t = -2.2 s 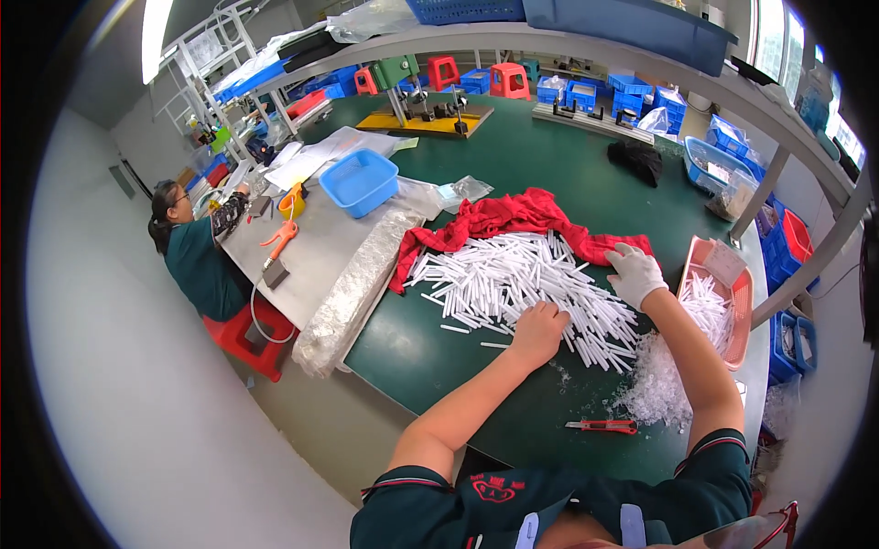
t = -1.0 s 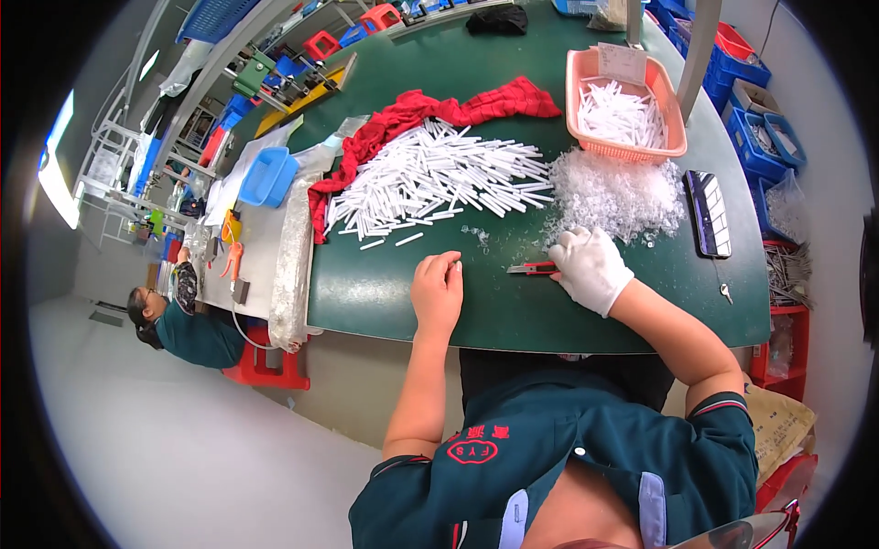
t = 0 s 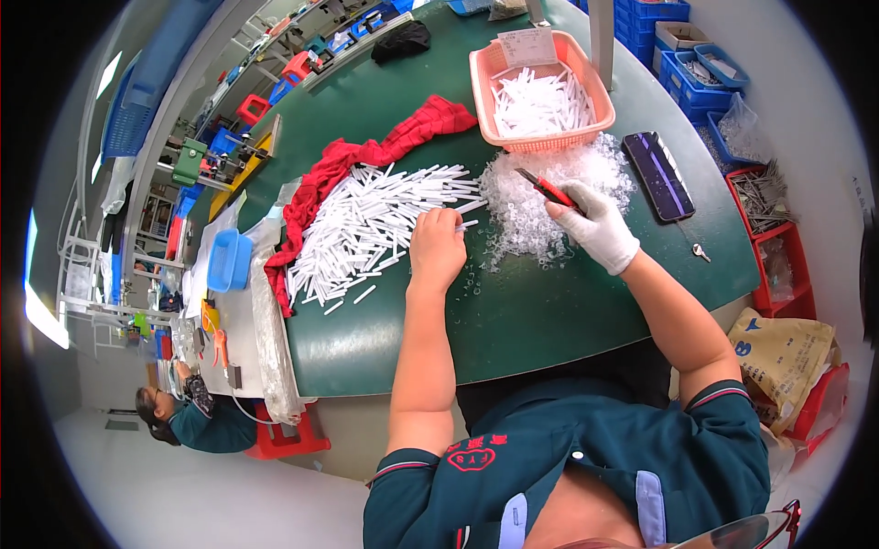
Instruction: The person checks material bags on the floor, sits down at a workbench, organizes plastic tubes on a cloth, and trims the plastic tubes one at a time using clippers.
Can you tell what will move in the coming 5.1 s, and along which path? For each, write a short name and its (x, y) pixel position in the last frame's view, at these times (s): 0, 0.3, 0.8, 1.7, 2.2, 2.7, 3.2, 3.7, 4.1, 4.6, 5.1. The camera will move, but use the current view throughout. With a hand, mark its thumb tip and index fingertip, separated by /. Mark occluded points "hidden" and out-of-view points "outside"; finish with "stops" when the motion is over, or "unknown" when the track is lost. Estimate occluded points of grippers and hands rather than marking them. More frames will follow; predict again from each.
red utility knife: (554, 194) (556, 187) (549, 187) (544, 201) (540, 217) (553, 220) (569, 209) (578, 195) (550, 222) (537, 209) (537, 215)
white plastic tube: hidden hidden hidden (498, 217) (499, 221) (514, 225) (523, 207) hidden hidden hidden hidden
white plastic tube: hidden hidden hidden hidden hidden hidden hidden (467, 243) (467, 243) (501, 221) (513, 224)
left hand: (458, 232)/(458, 222) (459, 232)/(461, 222) (466, 223)/(464, 216) (498, 220)/(486, 197) (486, 224)/(476, 222) (499, 224)/(496, 221) (468, 212)/(469, 213) (455, 236)/(447, 224) (453, 253)/(454, 242) (508, 237)/(510, 214) (521, 240)/(526, 218)
right hand: (549, 208)/(555, 204) (556, 199)/(551, 203) (551, 196)/(548, 199) (538, 213)/(542, 201) (528, 230)/(544, 225) (526, 234)/(533, 226) (541, 208)/(549, 210) (560, 133)/(553, 139) (526, 200)/(529, 203) (521, 224)/(530, 197) (524, 224)/(533, 201)

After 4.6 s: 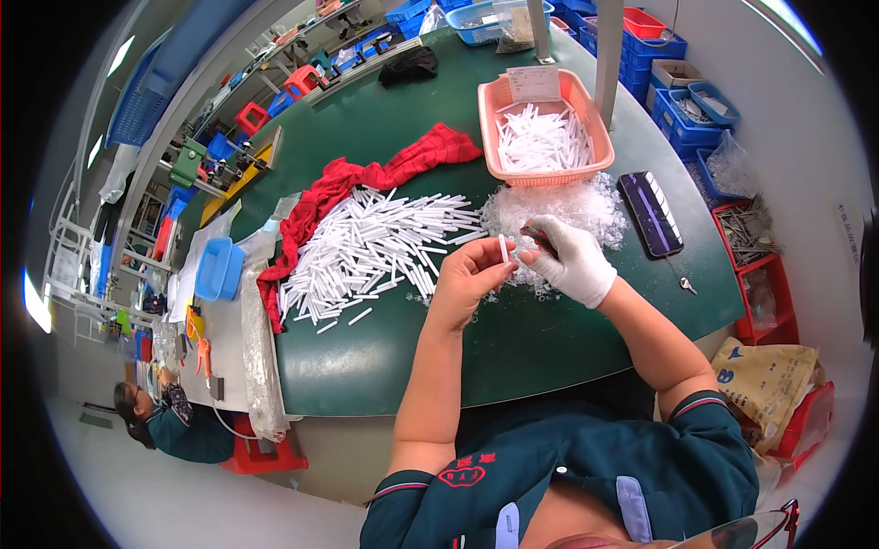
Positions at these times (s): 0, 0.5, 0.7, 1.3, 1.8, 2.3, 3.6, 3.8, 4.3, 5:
red utility knife: (540, 240) (540, 246) (541, 246) (541, 249) hidden hidden (540, 251) (540, 250) (538, 250) (546, 260)
white plastic tube: (504, 250) (515, 253) (516, 254) (515, 258) (515, 265) (508, 244) (519, 265) (519, 264) (519, 267) (512, 256)
right hand: (523, 254)/(532, 229) (525, 255)/(535, 232) (526, 253)/(536, 232) (526, 253)/(549, 245) (526, 252)/(549, 248) (545, 223)/(551, 236) (529, 257)/(539, 237) (528, 257)/(539, 237) (527, 256)/(546, 243) (531, 271)/(545, 274)

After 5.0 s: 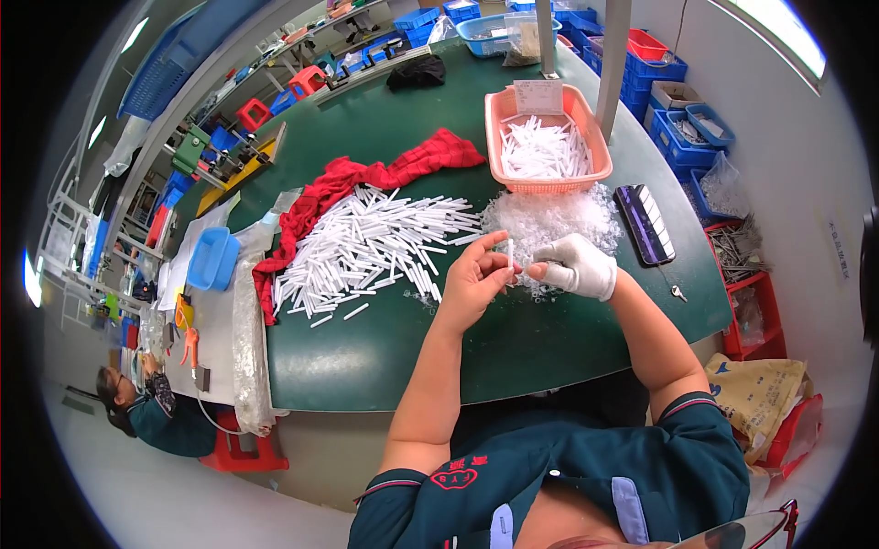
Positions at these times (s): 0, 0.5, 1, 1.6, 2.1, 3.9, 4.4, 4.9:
red utility knife: (544, 262) (542, 249) (533, 262) (534, 256) (538, 256) (562, 264) (589, 174) (567, 279)
white plastic tube: (511, 258) (496, 252) (490, 255) (506, 258) (509, 258) (527, 262) (554, 111) hidden
left hand: (508, 271)/(505, 234) (498, 260)/(492, 225) (487, 254)/(478, 244) (496, 258)/(490, 252) (502, 260)/(498, 252) (494, 259)/(487, 259) (489, 242)/(484, 242) (477, 239)/(472, 237)
right hand: (529, 271)/(542, 276) (529, 261)/(538, 248) (515, 276)/(529, 261) (516, 267)/(532, 257) (518, 264)/(535, 257) (543, 257)/(551, 268) (569, 122)/(561, 130) (531, 259)/(537, 260)

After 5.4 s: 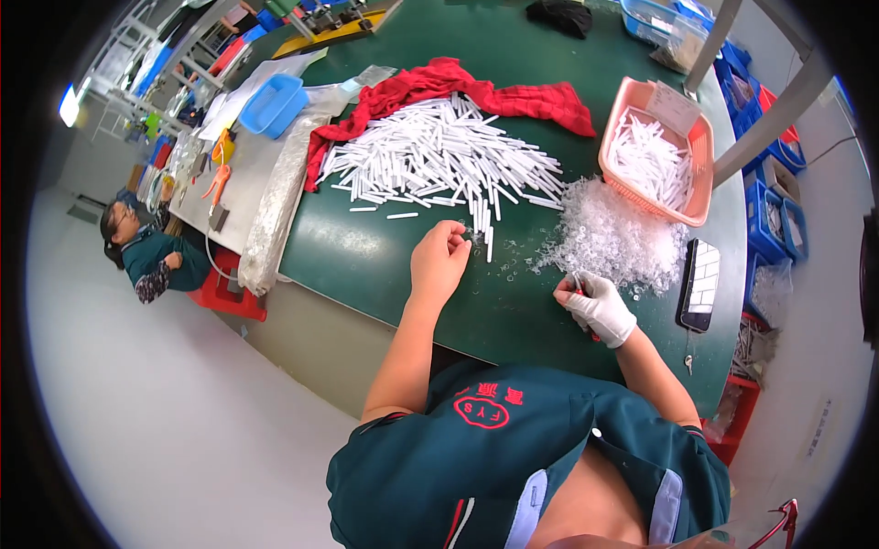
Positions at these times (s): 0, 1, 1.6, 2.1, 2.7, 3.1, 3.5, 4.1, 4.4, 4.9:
red utility knife: (581, 295) (581, 275) (578, 280) (586, 280) (592, 283) (587, 281) (597, 283) (637, 278) (616, 274) (590, 294)
white plastic tube: hidden (551, 275) (547, 253) (558, 266) (563, 272) (563, 269) (551, 255) (636, 206) hidden hidden
left hand: (469, 243)/(462, 230) (550, 279)/(561, 254) (545, 250)/(548, 230) (551, 258)/(550, 252) (554, 265)/(555, 259) (552, 263)/(551, 258) (542, 253)/(537, 242) (553, 256)/(557, 245) (657, 513)/(674, 531) (655, 535)/(657, 519)
right hand: (559, 292)/(562, 293) (570, 285)/(577, 270) (568, 287)/(573, 282) (571, 287)/(578, 277) (576, 283)/(585, 281) (575, 284)/(585, 286) (571, 281)/(574, 283) (642, 227)/(633, 231) (603, 238)/(596, 245) (569, 274)/(567, 278)

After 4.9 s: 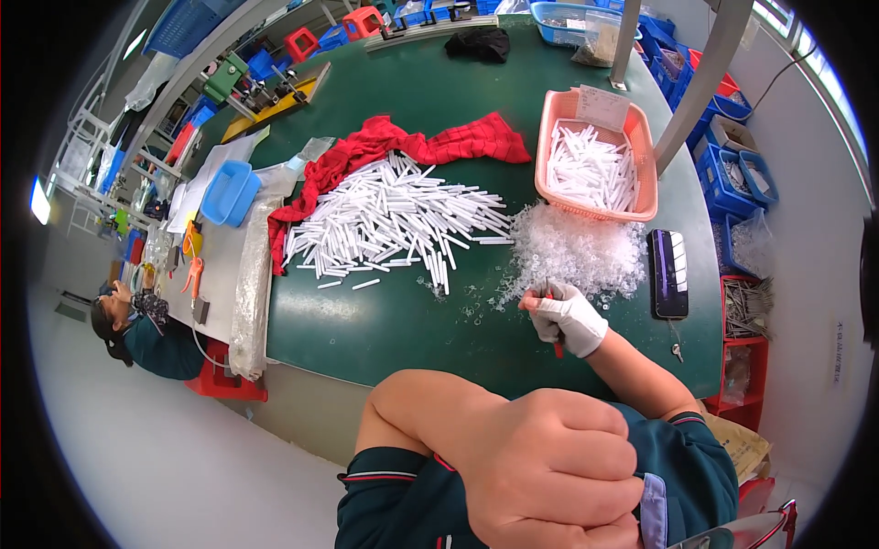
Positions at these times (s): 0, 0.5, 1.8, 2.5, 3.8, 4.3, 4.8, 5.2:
red utility knife: (552, 313) (543, 316) (527, 298) (536, 299) (554, 290) (557, 291) (537, 289) (537, 291)
left hand: (615, 547)/(617, 531) (613, 448)/(648, 432) (502, 308)/(505, 291) (507, 308)/(514, 296) (506, 311)/(510, 296) (505, 304)/(505, 289) (496, 297)/(503, 293) (500, 298)/(506, 294)

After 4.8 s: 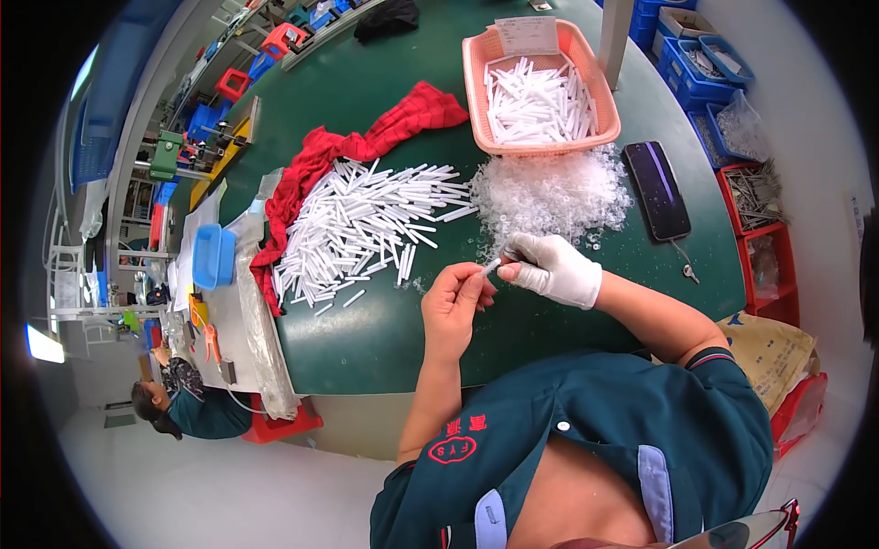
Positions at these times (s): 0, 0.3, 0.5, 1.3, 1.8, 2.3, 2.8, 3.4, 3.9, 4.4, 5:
red utility knife: (516, 255) (516, 257) (516, 258) (526, 248) (550, 251) (573, 208) (516, 251) (510, 256) (513, 254) (512, 255) (510, 265)
white plastic tube: (488, 269) (491, 269) (491, 269) (495, 272) (497, 246) hidden hidden hidden hidden hidden hidden
white plastic tube: hidden hidden hidden hidden hidden (413, 256) (426, 256) (466, 256) (479, 260) (483, 263) (467, 260)
left hand: (476, 277)/(483, 270) (480, 277)/(487, 270) (481, 277)/(487, 271) (486, 276)/(491, 270) (465, 268)/(466, 260) (412, 266)/(405, 259) (421, 265)/(417, 252) (468, 259)/(461, 248) (473, 263)/(470, 254) (475, 267)/(473, 258) (464, 263)/(457, 255)
right hand: (502, 272)/(510, 263) (502, 272)/(512, 267) (502, 271)/(514, 267) (506, 268)/(514, 265) (519, 237)/(524, 249) (554, 138)/(536, 143) (498, 264)/(506, 263) (499, 269)/(511, 266) (496, 269)/(509, 259) (499, 267)/(511, 260) (496, 281)/(507, 270)

